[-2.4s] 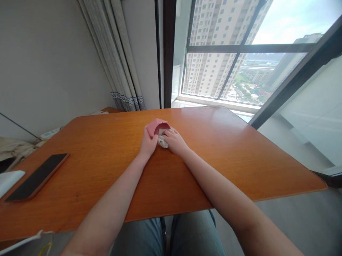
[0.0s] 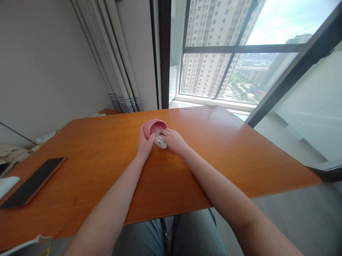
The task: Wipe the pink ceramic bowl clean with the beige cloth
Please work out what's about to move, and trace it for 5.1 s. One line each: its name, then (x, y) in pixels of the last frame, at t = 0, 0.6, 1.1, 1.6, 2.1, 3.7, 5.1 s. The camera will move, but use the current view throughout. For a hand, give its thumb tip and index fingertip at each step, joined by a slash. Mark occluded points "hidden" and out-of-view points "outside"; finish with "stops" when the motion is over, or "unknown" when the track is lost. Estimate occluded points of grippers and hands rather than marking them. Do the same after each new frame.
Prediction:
beige cloth: (160, 140) (159, 142) (161, 143) (160, 143) (161, 141) (167, 132) (170, 129)
left hand: (155, 133)/(148, 124) (150, 135)/(151, 132) (154, 135)/(147, 125) (156, 134)/(143, 126) (155, 132)/(150, 129) (157, 132)/(151, 128) (154, 131)/(156, 129)
right hand: (160, 141)/(159, 141) (160, 142)/(158, 141) (160, 141)/(160, 142) (160, 143)/(159, 143) (161, 141)/(160, 141) (161, 136)/(162, 125) (166, 133)/(162, 126)

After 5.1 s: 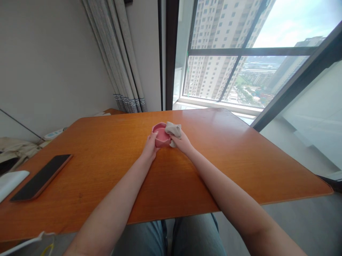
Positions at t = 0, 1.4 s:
left hand: (158, 132)/(159, 130) (152, 127)/(158, 125)

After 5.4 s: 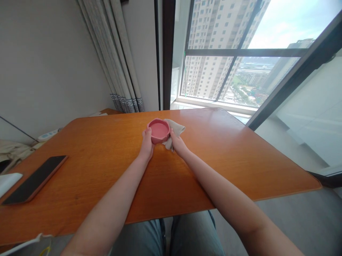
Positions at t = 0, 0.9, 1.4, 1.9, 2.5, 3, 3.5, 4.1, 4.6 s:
beige cloth: (175, 130) (179, 130) hidden hidden (176, 132) (173, 134) (178, 133) (175, 138) (176, 135)
left hand: (152, 128)/(152, 127) (163, 133)/(150, 124) (150, 130)/(149, 129) (157, 131)/(155, 132) (156, 132)/(154, 129) (149, 129)/(152, 128) (156, 130)/(160, 129) unknown
right hand: (171, 127)/(166, 131) (171, 129)/(170, 125) unknown

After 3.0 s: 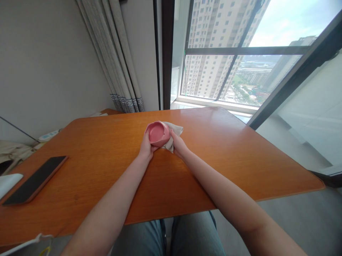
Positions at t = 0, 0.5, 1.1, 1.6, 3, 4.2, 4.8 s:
pink ceramic bowl: (158, 134) (163, 136) (163, 136) (162, 132) (203, 126) (202, 128) (203, 128)
beige cloth: (173, 134) (178, 133) (175, 138) (176, 134) (162, 144) stops
left hand: (149, 129)/(152, 128) (155, 130)/(159, 129) unknown
right hand: (170, 128)/(164, 129) (174, 128)/(169, 128) (174, 128)/(168, 128) (174, 129)/(170, 128) (210, 123)/(210, 121) (213, 123)/(212, 119) (173, 143)/(173, 141)

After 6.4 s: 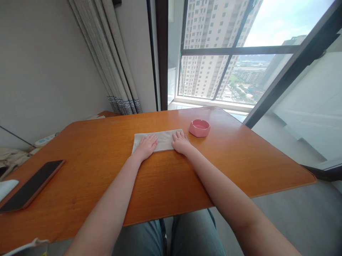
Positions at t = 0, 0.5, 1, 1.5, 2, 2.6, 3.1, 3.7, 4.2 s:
beige cloth: (159, 142) (157, 142) (157, 140) (156, 137) (155, 141) (157, 142) (158, 143) (189, 154) (211, 150)
left hand: (156, 142)/(157, 138) (138, 139)/(133, 139) (139, 141)/(135, 133) (156, 143)/(157, 136) (145, 145)/(152, 137) (155, 147)/(159, 138) (155, 137)/(157, 135) (157, 140)/(157, 138) (157, 140)/(157, 138)
right hand: (172, 142)/(173, 134) (168, 141)/(173, 134) (170, 139)/(171, 134) (161, 149)/(157, 144) (164, 148)/(158, 144) (167, 135)/(163, 139) (159, 144)/(157, 137) (200, 155)/(193, 154) (215, 147)/(213, 147)

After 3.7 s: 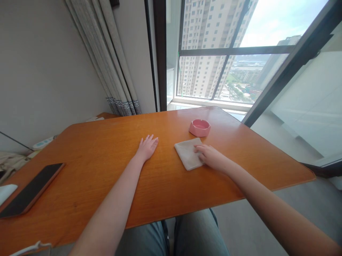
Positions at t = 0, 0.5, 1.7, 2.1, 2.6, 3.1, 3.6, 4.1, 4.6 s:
pink ceramic bowl: (199, 128) (199, 128) (199, 128) (199, 128) (200, 128) (164, 132) (126, 132) (103, 141) (100, 144)
beige cloth: (190, 154) (213, 150) (217, 149) (217, 149) (217, 149) (217, 149) (217, 149) (217, 149) (216, 153)
left hand: (158, 141)/(158, 138) (158, 140)/(158, 138) (160, 145)/(162, 146) (161, 145)/(163, 146) (162, 146)/(163, 146) (162, 144)/(166, 136) (131, 143)/(128, 143) (110, 146)/(106, 143) (108, 148)/(105, 146)
right hand: (201, 154)/(195, 154) (216, 147)/(214, 147) (161, 144)/(158, 143) (164, 143)/(159, 142) (193, 132)/(196, 130) (166, 142)/(166, 140) (167, 138)/(165, 131) (176, 134)/(176, 134) (189, 150)/(192, 152)

